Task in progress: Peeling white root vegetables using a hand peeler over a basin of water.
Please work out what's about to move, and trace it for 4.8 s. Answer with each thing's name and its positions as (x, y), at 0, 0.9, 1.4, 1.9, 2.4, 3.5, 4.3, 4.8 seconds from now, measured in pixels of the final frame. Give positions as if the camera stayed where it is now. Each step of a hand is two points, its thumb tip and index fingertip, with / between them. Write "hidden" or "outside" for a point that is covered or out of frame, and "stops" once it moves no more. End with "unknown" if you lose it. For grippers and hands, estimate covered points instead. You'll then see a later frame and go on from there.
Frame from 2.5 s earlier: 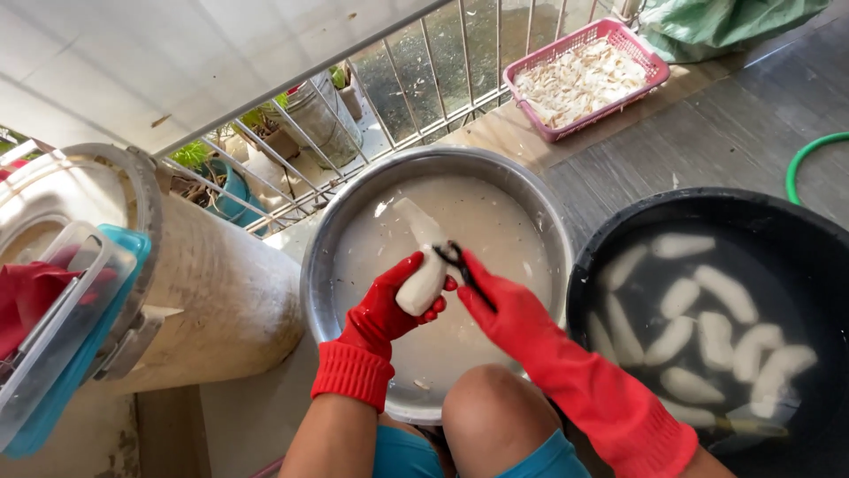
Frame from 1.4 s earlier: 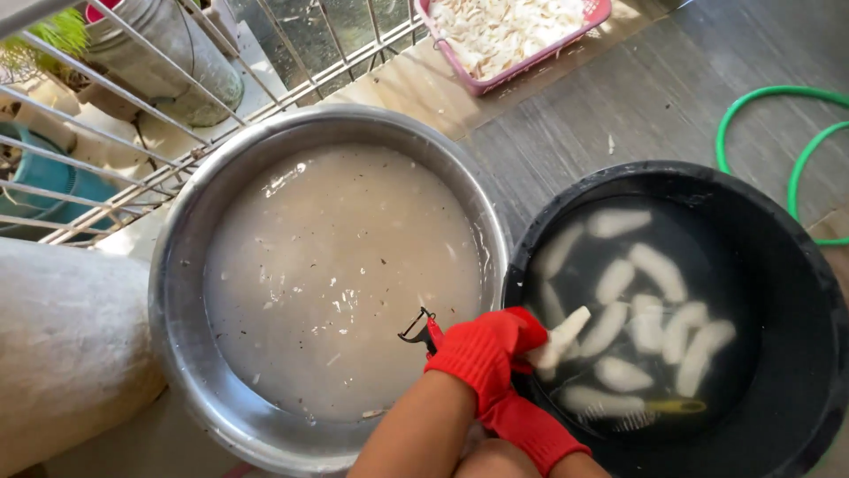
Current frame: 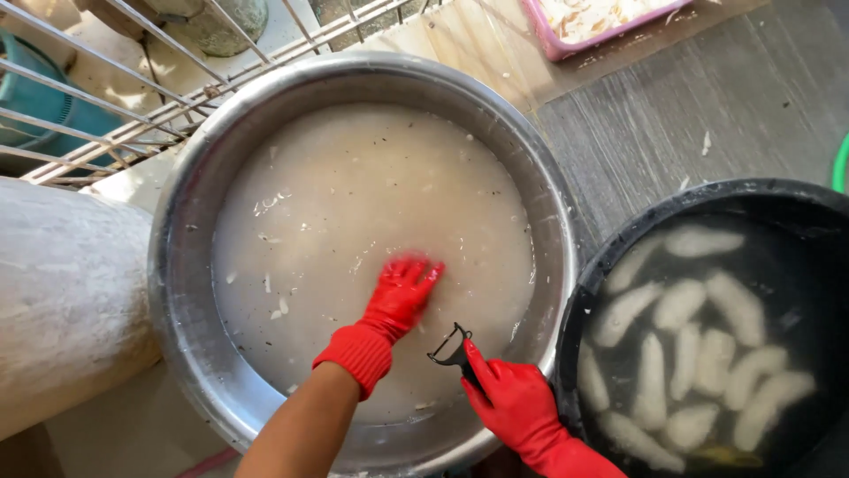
black hand peeler: (456, 351) (458, 348) (457, 340) (458, 266) (417, 303) (355, 376) (380, 314) (394, 319)
curved white root vegetable: hidden hidden (388, 313) (406, 368) (330, 365) (333, 276) (361, 285) (369, 279)
left hand: (418, 293)/(438, 264) (383, 292)/(372, 287) (365, 376)/(384, 347) outside/(389, 430) outside/(336, 417) (332, 366)/(321, 348) (327, 368)/(320, 353) (339, 362)/(332, 350)
right hand: (465, 374)/(466, 340) (467, 373)/(468, 338) (466, 369)/(469, 332) (477, 303)/(470, 272) (419, 367)/(433, 279) (356, 448)/(376, 346) (374, 402)/(412, 281) (388, 403)/(422, 299)

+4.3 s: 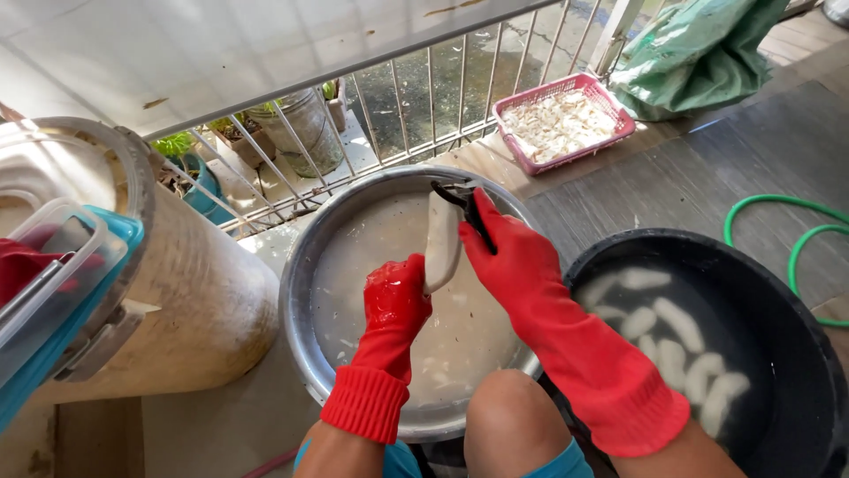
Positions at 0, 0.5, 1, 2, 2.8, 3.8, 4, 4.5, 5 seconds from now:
black hand peeler: (466, 207) (466, 222) (459, 217) (433, 231) (483, 210) (487, 230) (481, 221) (494, 220) (460, 238)
curved white root vegetable: (442, 239) (445, 238) (426, 231) (426, 221) (438, 231) (453, 251) (470, 273) (457, 256) (440, 246)
left hand: (420, 287)/(420, 273) (426, 287)/(425, 274) (417, 284)/(413, 271) (420, 283)/(416, 269) (424, 281)/(420, 263) (470, 312)/(464, 306) (488, 342)/(479, 321) (459, 300)/(450, 277) (448, 285)/(427, 269)
right hand: (463, 238)/(475, 200) (463, 255)/(476, 218) (455, 253)/(467, 213) (436, 262)/(442, 224) (473, 241)/(481, 202) (498, 246)/(487, 235) (504, 231)/(482, 247) (492, 246)/(503, 222) (460, 274)/(466, 236)

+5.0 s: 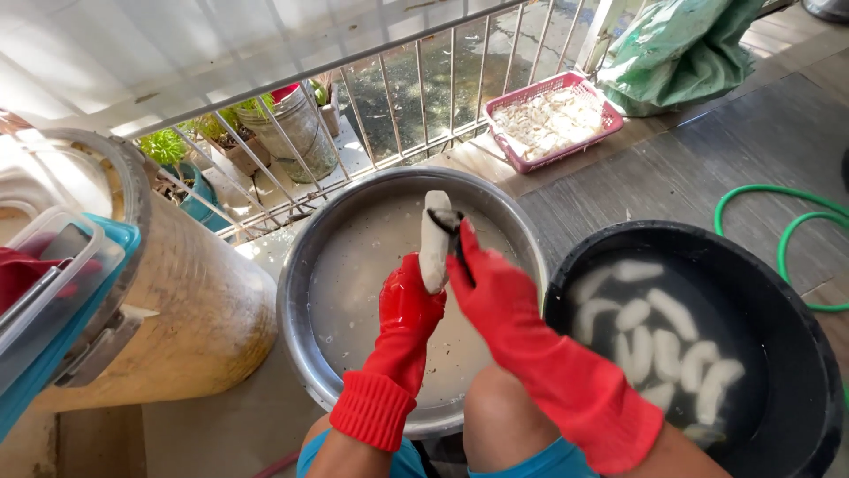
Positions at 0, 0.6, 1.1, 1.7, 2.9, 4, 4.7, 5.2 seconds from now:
black hand peeler: (452, 232) (443, 283) (472, 228) (456, 228) (473, 247) (448, 276) (468, 231) (482, 232)
curved white root vegetable: (434, 242) (417, 233) (412, 230) (424, 237) (425, 238) (422, 229) (429, 243) (435, 241)
left hand: (442, 279)/(422, 264) (425, 283)/(417, 273) (442, 285)/(426, 259) (427, 292)/(422, 298) (442, 290)/(430, 267) (451, 286)/(439, 250) (431, 319)/(450, 299) (435, 293)/(435, 289)
right hand: (453, 267)/(459, 230) (446, 311)/(448, 272) (468, 255)/(476, 226) (451, 255)/(460, 221) (464, 271)/(476, 244) (451, 300)/(460, 258) (455, 267)/(468, 232) (490, 234)/(473, 244)

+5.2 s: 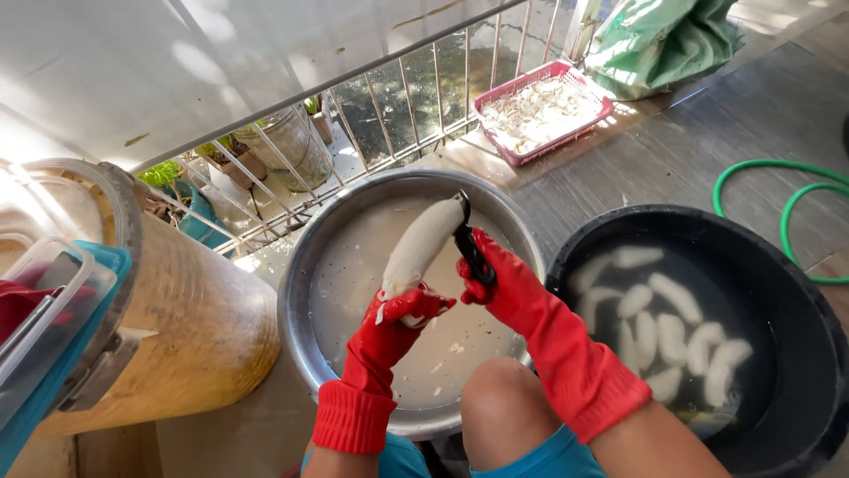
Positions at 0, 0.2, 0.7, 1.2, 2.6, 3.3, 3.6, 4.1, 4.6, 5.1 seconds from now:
black hand peeler: (467, 236) (467, 239) (449, 246) (413, 280) (455, 219) (421, 281) (439, 244) (411, 290) (446, 277) (459, 267)
curved white root vegetable: (421, 248) (428, 251) (414, 245) (400, 232) (405, 236) (394, 234) (409, 235) (399, 232) (409, 240) (407, 236)
left hand: (424, 300)/(424, 297) (429, 285)/(444, 296) (426, 288)/(422, 266) (403, 252)/(399, 254) (420, 294)/(412, 275) (428, 284)/(404, 295) (438, 291)/(419, 277) (422, 283)/(401, 254) (418, 289)/(396, 255) (424, 288)/(393, 249)
right hand: (474, 238)/(459, 249) (474, 233)/(459, 247) (440, 270)/(455, 240) (427, 283)/(440, 252) (442, 254)/(459, 212) (423, 306)/(427, 264) (430, 275)/(440, 233) (420, 314)/(428, 267) (441, 301)/(447, 262) (451, 300)/(459, 260)

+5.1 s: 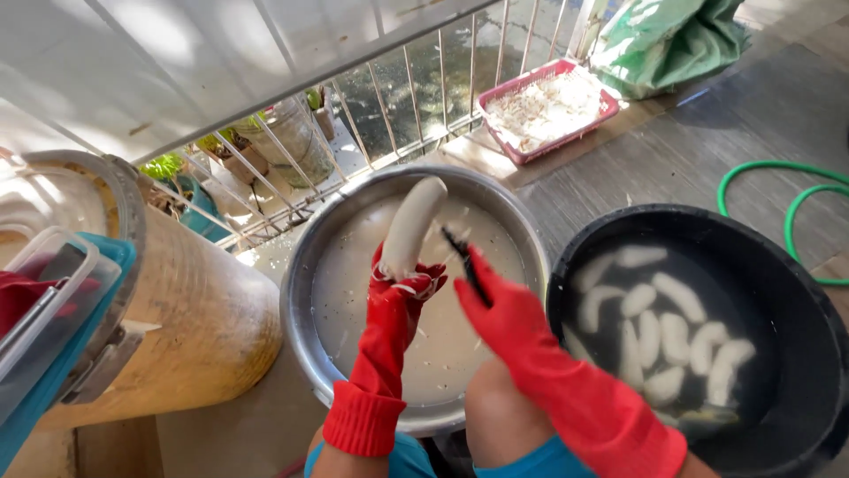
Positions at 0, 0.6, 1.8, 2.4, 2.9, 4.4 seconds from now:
black hand peeler: (464, 258) (473, 228) (456, 250) (463, 212) (439, 250) (479, 243)
curved white root vegetable: (411, 227) (427, 234) (427, 230) (423, 229) (419, 225) (458, 278)
left hand: (428, 279)/(397, 240) (423, 274)/(424, 267) (416, 265)/(428, 270) (413, 264)/(426, 272) (419, 267)/(423, 268) (434, 292)/(431, 259)
right hand: (456, 291)/(465, 251) (465, 261)/(477, 220) (454, 275)/(460, 241) (459, 246)/(468, 209) (439, 279)/(444, 241) (487, 255)/(485, 250)

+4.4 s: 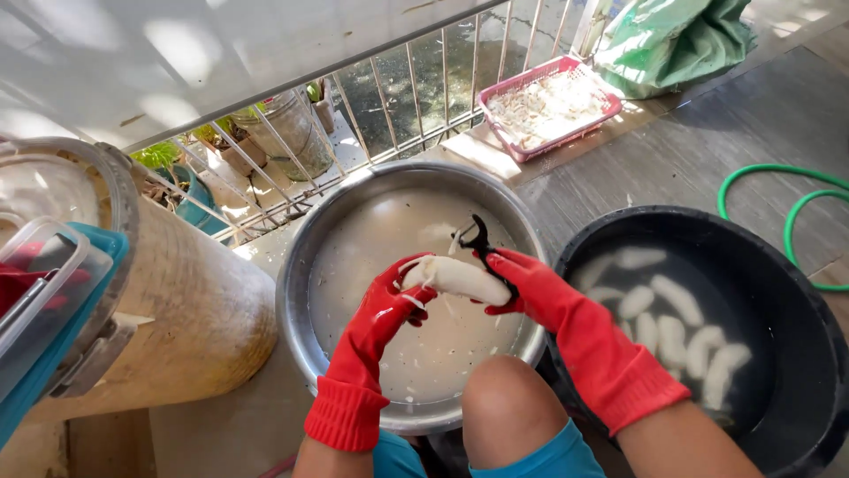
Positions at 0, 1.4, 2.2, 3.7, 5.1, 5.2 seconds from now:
black hand peeler: (479, 243) (441, 235) (462, 234) (469, 252) (441, 242) (446, 269)
curved white root vegetable: (458, 278) (433, 247) (453, 258) (439, 259) (418, 244) (412, 244)
left hand: (433, 292)/(430, 258) (437, 300)/(423, 271) (460, 323)/(445, 285) (443, 305)/(425, 271) (452, 285)/(438, 262) (440, 290)/(431, 265)
right hand: (487, 256)/(485, 250) (458, 267)/(458, 231) (481, 267)/(482, 233) (480, 277)/(477, 244) (451, 273)/(449, 236) (460, 294)/(454, 258)

